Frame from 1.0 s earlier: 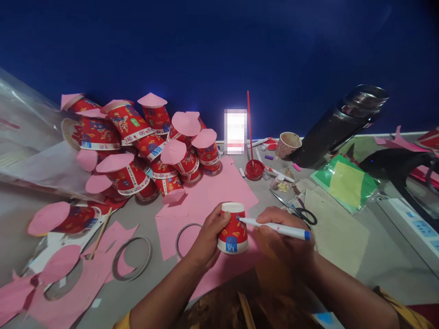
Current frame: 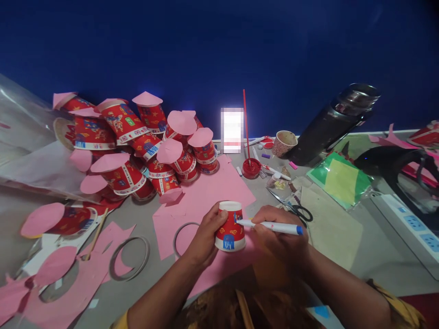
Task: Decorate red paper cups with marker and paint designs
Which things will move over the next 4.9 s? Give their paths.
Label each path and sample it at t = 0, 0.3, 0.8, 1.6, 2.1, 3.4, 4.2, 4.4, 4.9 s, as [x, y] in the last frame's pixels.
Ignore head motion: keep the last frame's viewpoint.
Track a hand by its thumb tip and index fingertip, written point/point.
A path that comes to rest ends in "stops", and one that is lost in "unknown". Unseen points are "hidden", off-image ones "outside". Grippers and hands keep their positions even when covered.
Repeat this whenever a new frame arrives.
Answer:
white marker with blue end: [270, 226] [275, 222] [272, 224] [275, 225] [278, 226] [276, 229] [274, 241] [271, 242] [275, 242]
right hand: [259, 222]/[253, 228] [262, 218]/[257, 223] [258, 220]/[253, 223] [260, 221]/[255, 224] [264, 220]/[258, 226] [263, 224]/[259, 232] [255, 236]/[252, 242] [254, 238]/[249, 243] [257, 237]/[253, 241]

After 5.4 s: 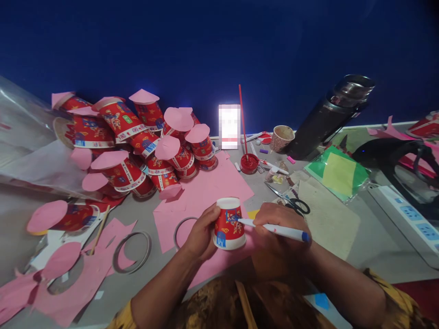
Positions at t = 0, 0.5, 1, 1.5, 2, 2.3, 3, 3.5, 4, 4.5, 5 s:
right hand: [260, 223]/[254, 231] [261, 215]/[256, 223] [260, 221]/[255, 229] [255, 228]/[250, 232] [253, 227]/[248, 233] [254, 227]/[250, 234] [262, 221]/[257, 229] [260, 217]/[255, 222] [259, 217]/[253, 222] [256, 220]/[253, 229] [261, 216]/[256, 222]

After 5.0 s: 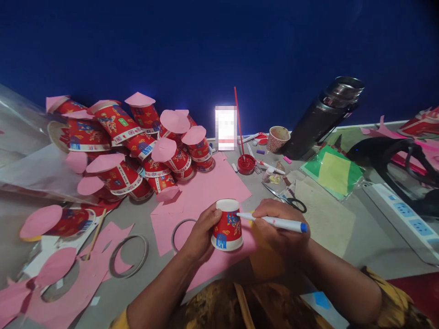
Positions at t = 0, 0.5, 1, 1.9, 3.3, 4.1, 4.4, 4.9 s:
red patterned paper cup: [227, 225] [227, 225] [227, 225] [224, 202] [234, 222] [226, 219] stops
white marker with blue end: [272, 221] [268, 225] [267, 227] [271, 202] [266, 196] [263, 232] stops
left hand: [224, 209]/[234, 206] [226, 211]/[235, 207] [224, 210]/[234, 206] [216, 207]/[212, 193] [238, 248]/[232, 197] [233, 232]/[222, 198] stops
right hand: [257, 215]/[252, 222] [254, 220]/[250, 229] [254, 222]/[251, 230] [257, 197]/[253, 193] [254, 198]/[248, 195] [248, 229]/[246, 234] [247, 227]/[245, 233] [245, 227]/[243, 233]

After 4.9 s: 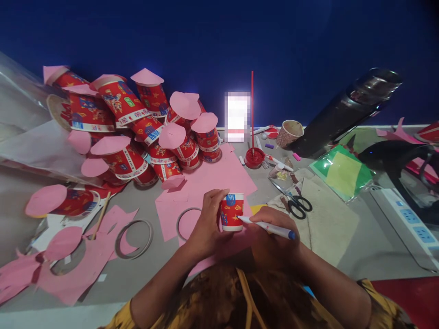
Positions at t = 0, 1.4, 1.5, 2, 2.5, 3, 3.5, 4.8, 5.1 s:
white marker with blue end: [268, 227] [267, 231] [267, 231] [267, 230] [270, 227] [269, 228] [273, 228] [278, 229] [277, 229]
left hand: [234, 224]/[230, 192] [234, 226]/[230, 193] [235, 225]/[230, 193] [235, 226]/[231, 193] [238, 227]/[231, 192] [239, 227]/[232, 193] [241, 231]/[231, 194] stops
right hand: [252, 221]/[250, 227] [252, 226]/[250, 233] [252, 226]/[250, 233] [252, 225]/[250, 232] [253, 222]/[250, 228] [253, 223]/[250, 228] [256, 221]/[255, 231] [262, 222]/[260, 234] [261, 222]/[259, 233]

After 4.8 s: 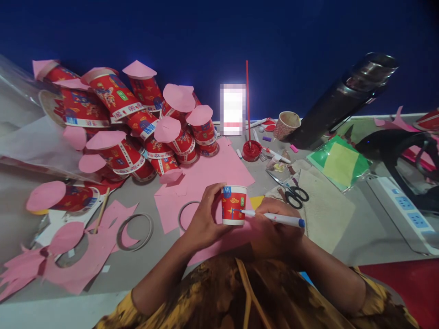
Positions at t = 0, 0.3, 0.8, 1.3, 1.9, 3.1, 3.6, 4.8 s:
right hand: [258, 211]/[256, 222] [257, 212]/[255, 222] [256, 216]/[255, 226] [255, 215]/[255, 225] [256, 216]/[256, 226] [255, 216]/[254, 225] [258, 212]/[256, 220] [255, 220]/[252, 222]

